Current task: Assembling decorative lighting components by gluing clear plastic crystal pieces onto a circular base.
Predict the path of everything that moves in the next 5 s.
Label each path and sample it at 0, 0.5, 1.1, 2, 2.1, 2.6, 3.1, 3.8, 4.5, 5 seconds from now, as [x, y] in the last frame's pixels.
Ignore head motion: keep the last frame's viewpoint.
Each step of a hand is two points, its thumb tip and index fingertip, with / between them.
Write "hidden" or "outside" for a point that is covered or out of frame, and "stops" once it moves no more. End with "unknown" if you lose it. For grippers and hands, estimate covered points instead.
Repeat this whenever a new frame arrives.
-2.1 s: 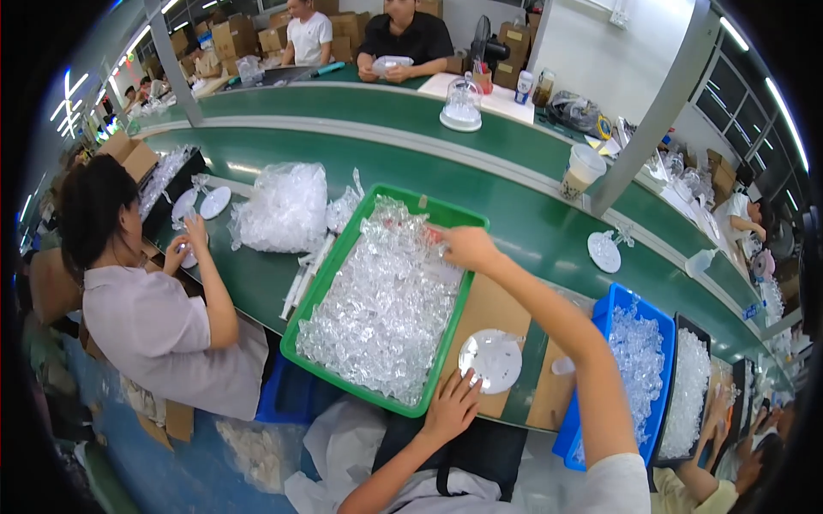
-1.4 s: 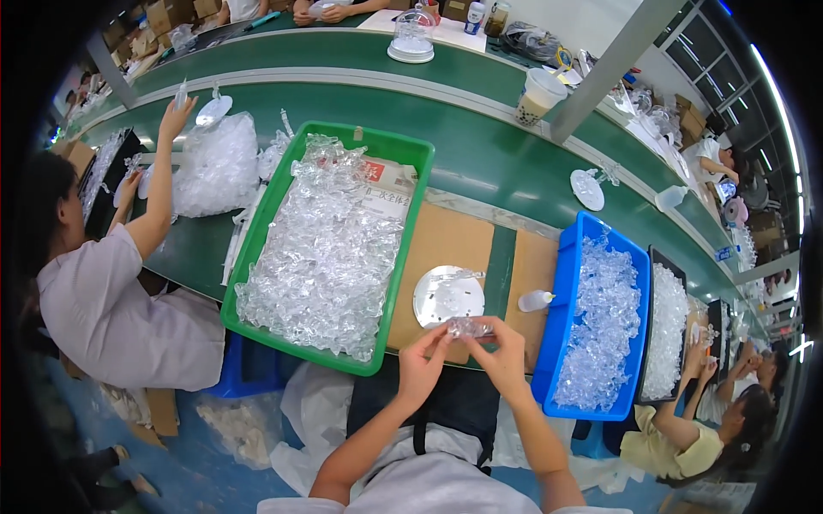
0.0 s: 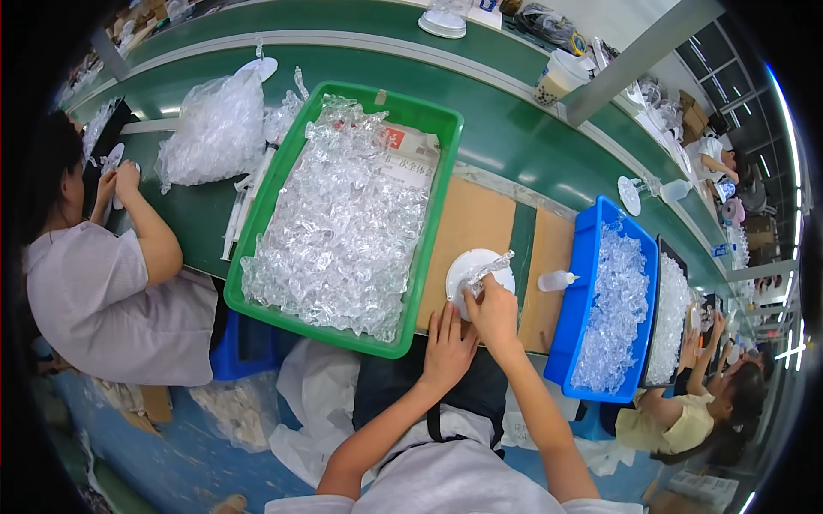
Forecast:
small glue squeeze bottle: [554, 280] [554, 280] [554, 280] [554, 280] [554, 280] [554, 280] [554, 280] [554, 280] [497, 352] [478, 350]
small clear crystal piece: hidden hidden hidden [526, 343] [483, 350] [486, 319] [479, 309] stops
left hand: [475, 340]/[472, 321] [458, 330]/[453, 303] [450, 317]/[450, 286] [474, 352]/[473, 326] [472, 349]/[472, 328] [457, 330]/[460, 319] [460, 321]/[465, 303] [457, 315]/[461, 298] stops
right hand: [465, 292]/[480, 289] [463, 293]/[477, 289] [466, 303]/[478, 281] [512, 360]/[527, 333] [477, 375]/[490, 341] [486, 315]/[492, 313] [480, 301]/[492, 304] [525, 294]/[549, 290] [481, 357]/[504, 342] [463, 358]/[481, 345]

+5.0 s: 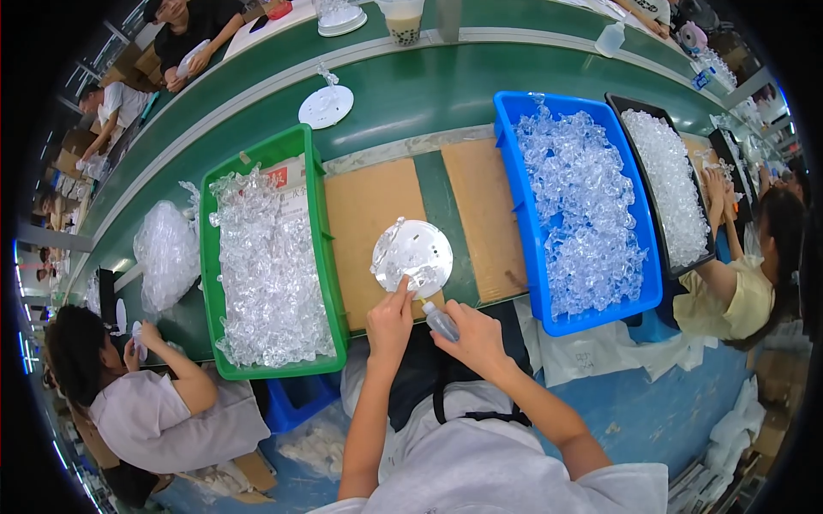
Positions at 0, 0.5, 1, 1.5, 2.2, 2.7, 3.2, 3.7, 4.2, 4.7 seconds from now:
white round base with clear cross: [413, 258] [414, 258] [405, 264] [403, 266] [394, 268] [306, 77] stops
white round base with clear cross: [325, 105] [325, 105] [325, 105] [325, 105] [325, 105] [325, 105] [466, 69] [448, 81] [348, 259] [342, 277]
small glue squeeze bottle: [441, 323] [448, 320] [442, 331] [421, 321] [482, 229] [473, 218] stops
left hand: [409, 296]/[407, 276] [410, 295]/[407, 277] [402, 293]/[393, 275] [394, 274]/[388, 257] [396, 277]/[389, 261] [390, 301]/[385, 288] [396, 311]/[385, 294] [399, 308]/[387, 290] [414, 301]/[403, 274] [419, 311]/[404, 285]
right hand: [436, 334]/[448, 314] [442, 327]/[455, 312] [435, 339]/[450, 318] [414, 327]/[429, 312] [468, 240]/[492, 216] [433, 253]/[417, 222] [440, 59]/[430, 29] [501, 58]/[508, 52] [338, 194]/[331, 196] [325, 205]/[308, 189]

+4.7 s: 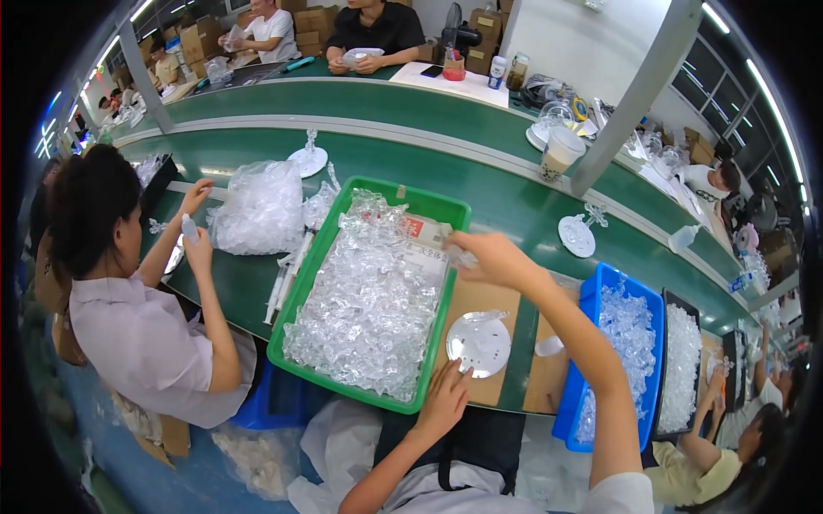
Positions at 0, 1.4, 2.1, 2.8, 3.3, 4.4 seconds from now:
clear plastic crystal figure: [459, 254] [468, 349] [465, 351] [466, 348] stops
right hand: [457, 278]/[448, 257] [464, 351]/[475, 343] [464, 351]/[476, 345] [466, 349]/[478, 344] [487, 361]/[493, 346] [490, 375]/[495, 359]

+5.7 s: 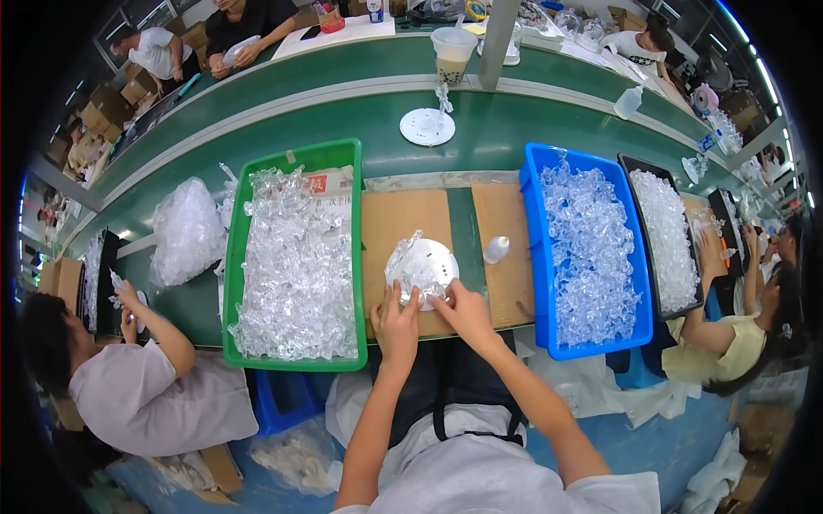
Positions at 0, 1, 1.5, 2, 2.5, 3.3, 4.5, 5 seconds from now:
white round base with clear cross: [422, 274] [463, 247] [460, 249] [454, 255] [456, 263] [453, 257] [516, 129] [516, 129]
white round base with clear cross: [427, 126] [427, 126] [427, 126] [427, 126] [427, 126] [427, 126] [580, 139] [543, 109]
small glue squeeze bottle: [496, 249] [443, 333] [452, 329] [451, 333] [430, 327] [490, 250] stops
left hand: [417, 306]/[415, 291] [410, 308]/[409, 292] [410, 308]/[408, 292] [412, 307]/[412, 291] [408, 287]/[406, 271] [406, 290]/[401, 272] [408, 334]/[397, 319] [410, 320]/[400, 311]
right hand: [436, 296]/[453, 291] [440, 346]/[444, 322] [447, 340]/[454, 320] [445, 343]/[453, 323] [424, 338]/[433, 317] [477, 263]/[499, 245] [596, 108]/[603, 97] [579, 93]/[578, 79]

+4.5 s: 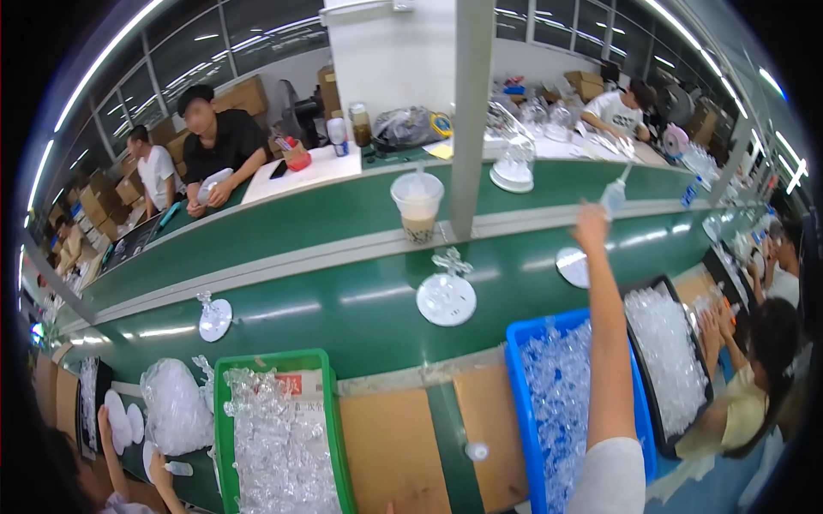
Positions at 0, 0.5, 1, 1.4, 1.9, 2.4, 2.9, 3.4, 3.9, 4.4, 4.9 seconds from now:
white round base with clear cross: [576, 267] [531, 280] [410, 440] [410, 440] [410, 440] [407, 439] [425, 452] [425, 452] [422, 454] [420, 461] [416, 461]
white round base with clear cross: [215, 319] [215, 319] [215, 319] [215, 319] [215, 319] [215, 319] [215, 319] [215, 319] [215, 319] [215, 319] [383, 354]
clear plastic crystal figure: hidden hidden hidden [307, 395] [417, 489] [448, 469] [414, 465] [410, 465] [409, 461] [403, 469] [403, 469]
left hand: [406, 512]/[394, 499] [407, 499]/[396, 492] [424, 483]/[411, 463] [429, 483]/[417, 466] [404, 507]/[405, 490] [416, 479]/[400, 461] [456, 499]/[434, 481] [455, 500]/[435, 481] [431, 496]/[409, 473] [432, 500]/[416, 479] [423, 499]/[411, 479]
right hand: [590, 227]/[595, 210] [574, 252]/[571, 234] [362, 418]/[342, 403] [316, 405]/[313, 397] [414, 500]/[409, 483] [440, 480]/[447, 458] [408, 473]/[416, 457] [406, 472]/[412, 459] [406, 468]/[411, 455] [399, 292]/[420, 274] [397, 323]/[404, 320]

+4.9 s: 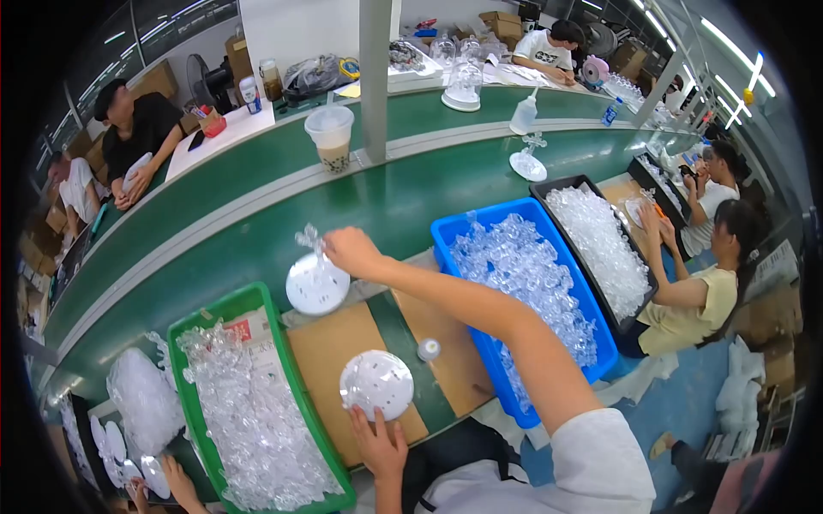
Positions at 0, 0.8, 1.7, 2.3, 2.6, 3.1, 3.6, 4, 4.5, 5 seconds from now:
white round base with clear cross: [318, 283] [338, 319] stops
small glue squeeze bottle: [428, 350] [428, 350] [428, 350] [428, 350] [428, 350] [428, 350] [428, 350] [444, 415] [427, 436] [431, 432]
small clear crystal piece: hidden [541, 291] [395, 406] stops
right hand: [325, 250]/[331, 247] [541, 299]/[544, 282] [413, 406]/[403, 404] [412, 402]/[401, 404] [409, 402]/[402, 405] [407, 401]/[400, 403] [422, 378]/[438, 353] [434, 419]/[443, 394] [423, 443]/[434, 425] [424, 437]/[435, 424]

